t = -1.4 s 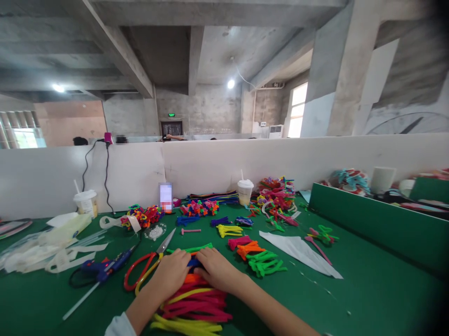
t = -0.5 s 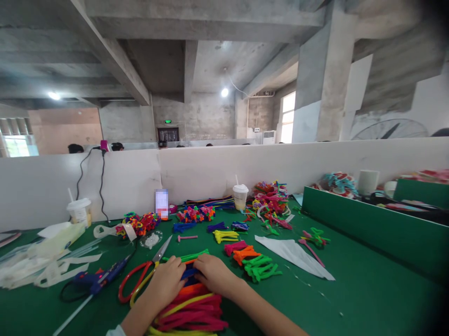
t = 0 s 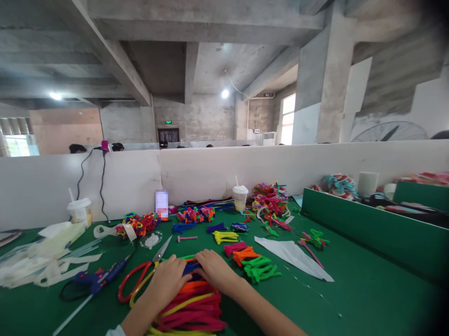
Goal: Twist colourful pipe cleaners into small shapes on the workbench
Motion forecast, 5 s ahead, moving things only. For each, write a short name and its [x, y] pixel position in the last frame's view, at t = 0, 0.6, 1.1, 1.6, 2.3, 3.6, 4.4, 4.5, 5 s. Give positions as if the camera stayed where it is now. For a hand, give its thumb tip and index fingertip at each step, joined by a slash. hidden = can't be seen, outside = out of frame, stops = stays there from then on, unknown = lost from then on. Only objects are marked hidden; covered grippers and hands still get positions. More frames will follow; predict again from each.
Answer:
blue pipe cleaner: hidden hidden [194, 247] [200, 241] [202, 244] [184, 256] [185, 260] stops
left hand: [186, 273]/[185, 270] [184, 262]/[182, 247] [178, 252]/[179, 245] [178, 257]/[181, 255] [166, 247]/[168, 249] [176, 259]/[175, 262] [184, 259]/[180, 263] [185, 259]/[180, 265] [187, 265]/[186, 272]
right hand: [195, 271]/[196, 265] [200, 256]/[207, 265] [200, 253]/[204, 265] [201, 249]/[208, 259] [208, 250]/[209, 250] [194, 256]/[191, 262] [186, 262]/[189, 269] [187, 261]/[190, 268] [190, 269]/[193, 277]

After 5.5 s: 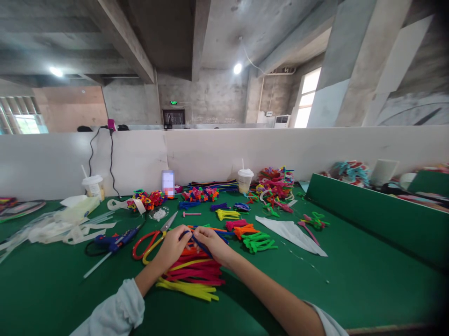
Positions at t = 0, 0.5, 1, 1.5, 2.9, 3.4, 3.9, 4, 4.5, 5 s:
blue pipe cleaner: [194, 236] [192, 231] [194, 232] [200, 242] [198, 242] [198, 240] [198, 244] [197, 244] [191, 231] [197, 227]
left hand: [191, 232]/[192, 238] [191, 232]/[192, 237] [191, 234]/[193, 239] [192, 235]/[193, 240] [192, 230]/[191, 230] [193, 234]/[194, 236] [192, 233]/[193, 226] [192, 233]/[193, 226] [187, 225]/[187, 221] [177, 217]/[175, 215]
right hand: [194, 231]/[195, 239] [191, 235]/[195, 242] [193, 237]/[196, 239] [194, 235]/[195, 242] [195, 228]/[199, 234] [196, 227]/[199, 233] [194, 230]/[198, 235] [193, 231]/[198, 236] [191, 233]/[194, 241] [201, 222]/[199, 230]

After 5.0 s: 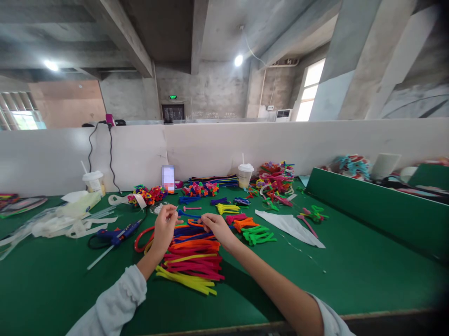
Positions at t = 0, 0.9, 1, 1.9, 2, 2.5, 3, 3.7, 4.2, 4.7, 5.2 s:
blue pipe cleaner: [197, 221] [208, 220] [206, 221] [198, 221] [198, 222] [195, 222] [195, 220] [195, 221] stops
left hand: [177, 211]/[176, 209] [181, 197]/[184, 195] [180, 196]/[184, 194] [186, 212]/[189, 214] [187, 227]/[190, 226] [184, 231]/[184, 236] [187, 220]/[189, 221] [191, 215]/[188, 216] [196, 220]/[192, 221] stops
right hand: [201, 216]/[199, 224] [213, 213]/[210, 212] [213, 213]/[209, 213] [208, 217]/[203, 220] [208, 216]/[204, 220] [205, 218]/[201, 222] [202, 219]/[200, 223] [195, 225]/[199, 234] [194, 225]/[197, 236] [193, 228]/[194, 237] [194, 224]/[197, 235]

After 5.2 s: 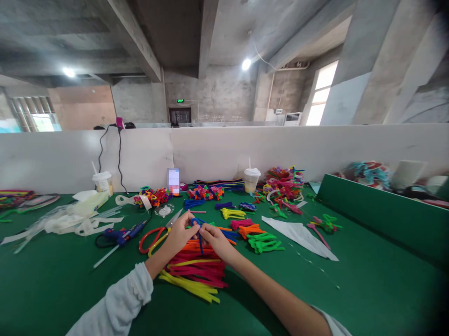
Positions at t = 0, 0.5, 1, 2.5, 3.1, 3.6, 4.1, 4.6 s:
left hand: [199, 225]/[195, 225] [201, 223]/[198, 228] [198, 228]/[199, 232] [202, 230]/[202, 232] [201, 229]/[199, 232] [199, 232]/[200, 228] [199, 229]/[201, 226] [199, 230]/[204, 226]

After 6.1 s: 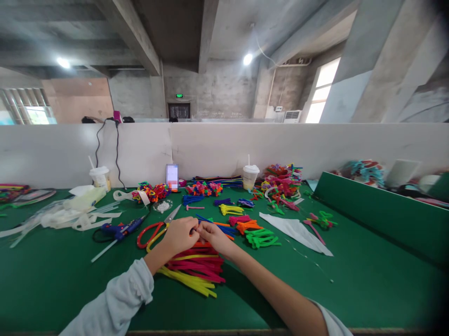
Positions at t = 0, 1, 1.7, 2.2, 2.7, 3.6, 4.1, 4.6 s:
blue pipe cleaner: [199, 224] [198, 225] [198, 226] [197, 226] [199, 225] [199, 226] [207, 233] [202, 227]

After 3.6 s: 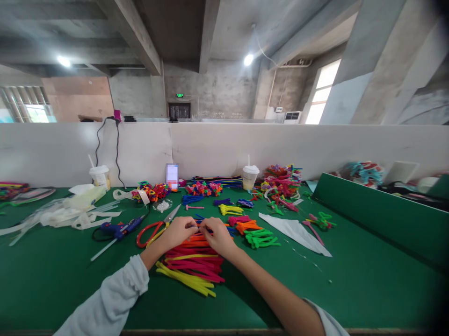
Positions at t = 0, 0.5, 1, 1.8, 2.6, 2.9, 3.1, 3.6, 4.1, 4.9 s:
blue pipe cleaner: [199, 226] [207, 232] [201, 226] [203, 233] [199, 226] [203, 227] [202, 227] [198, 223] [203, 232] [202, 232]

